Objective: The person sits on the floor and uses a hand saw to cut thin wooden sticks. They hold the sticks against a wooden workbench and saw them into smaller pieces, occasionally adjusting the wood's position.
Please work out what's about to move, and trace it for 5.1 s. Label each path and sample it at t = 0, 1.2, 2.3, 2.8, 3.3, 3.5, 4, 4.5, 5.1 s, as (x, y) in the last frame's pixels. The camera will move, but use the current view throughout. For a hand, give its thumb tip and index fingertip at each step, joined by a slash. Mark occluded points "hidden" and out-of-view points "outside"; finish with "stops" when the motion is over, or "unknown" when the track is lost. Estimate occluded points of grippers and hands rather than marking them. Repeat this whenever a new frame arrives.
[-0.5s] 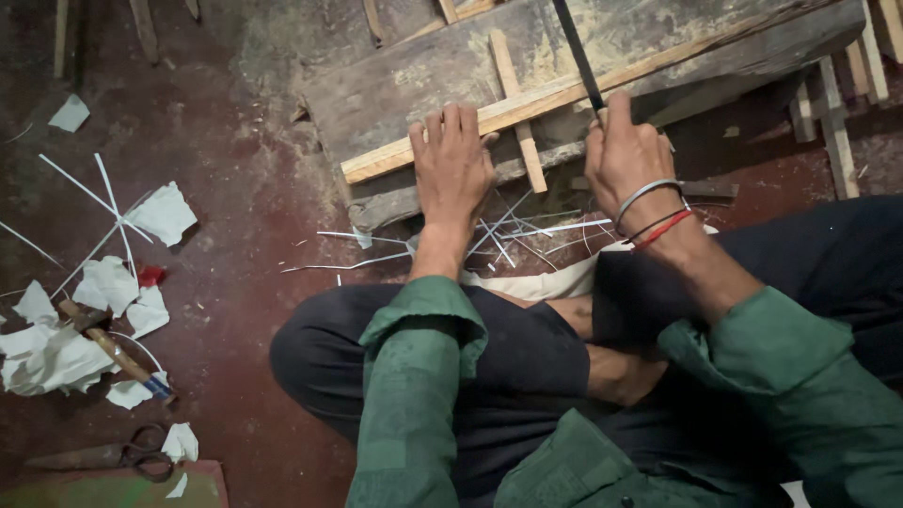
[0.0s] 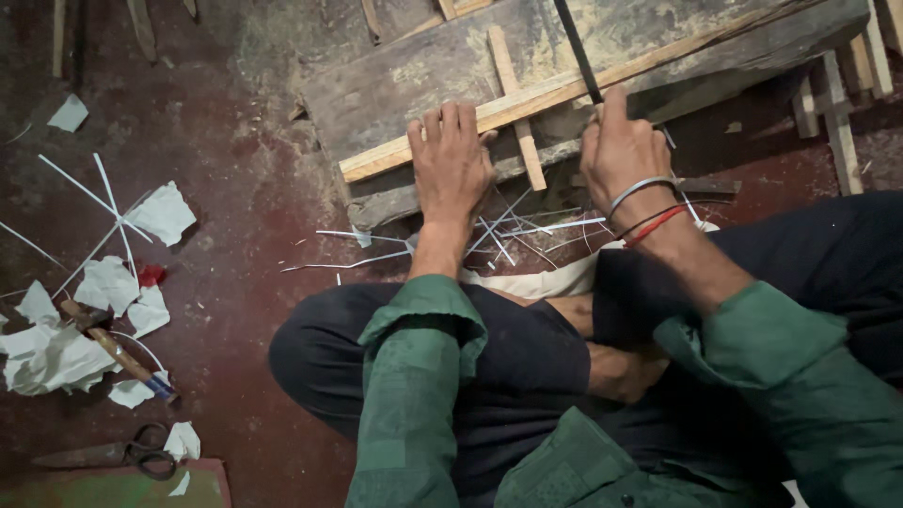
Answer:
hand saw with wooden handle: (581, 59) (582, 58) (583, 59) (647, 237) (661, 43) (618, 15) (581, 32) (595, 30) (596, 35)
long thin wooden stick: (593, 83) (595, 83) (582, 82) (585, 78) (593, 80) (585, 74) (573, 95) (580, 92) (590, 95)
medium-length pale wooden stick: (481, 110) (480, 108) (480, 107) (481, 102) (476, 107) (465, 106) (368, 95) (366, 104) (366, 104)
short flat wooden stick: (516, 109) (516, 109) (516, 109) (516, 109) (516, 109) (516, 109) (516, 109) (532, 85) (514, 89)
left hand: (492, 134)/(469, 111) (485, 136)/(466, 111) (482, 135)/(466, 106) (483, 128)/(464, 108) (486, 132)/(466, 113) (484, 127)/(460, 104) (387, 91)/(364, 82) (534, 150)/(513, 77) (508, 151)/(492, 91)
right hand: (593, 119)/(609, 106) (594, 135)/(605, 128) (584, 121)/(602, 103) (639, 259)/(647, 255) (629, 113)/(671, 76) (624, 86)/(644, 61) (608, 92)/(626, 69) stops

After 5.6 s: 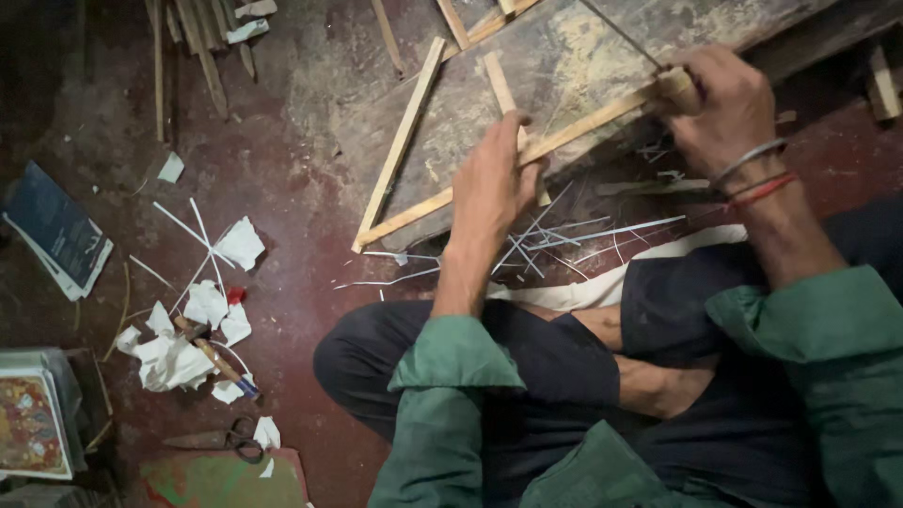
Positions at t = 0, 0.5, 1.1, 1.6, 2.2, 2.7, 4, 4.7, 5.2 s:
hand saw with wooden handle: (632, 42) (667, 19) (668, 19) (645, 27) (651, 30) (656, 29) (578, 74) (589, 85) (582, 89)
long thin wooden stick: (604, 114) (634, 87) (642, 90) (632, 92) (641, 93) (632, 98) (612, 106) (627, 111) (613, 110)
left hand: (542, 163)/(528, 121) (571, 142)/(551, 121) (572, 162)/(538, 96) (553, 183)/(526, 106) (561, 154)/(526, 99) (550, 83)/(524, 50) (546, 98)/(518, 62) (575, 139)/(562, 132) (576, 135)/(560, 124)
right hand: (669, 94)/(690, 72) (669, 90)/(692, 52) (674, 94)/(698, 57) (669, 95)/(690, 60) (661, 93)/(681, 63) (660, 97)/(683, 63) (599, 154)/(611, 140) (597, 161)/(616, 149) (607, 170)/(633, 156)

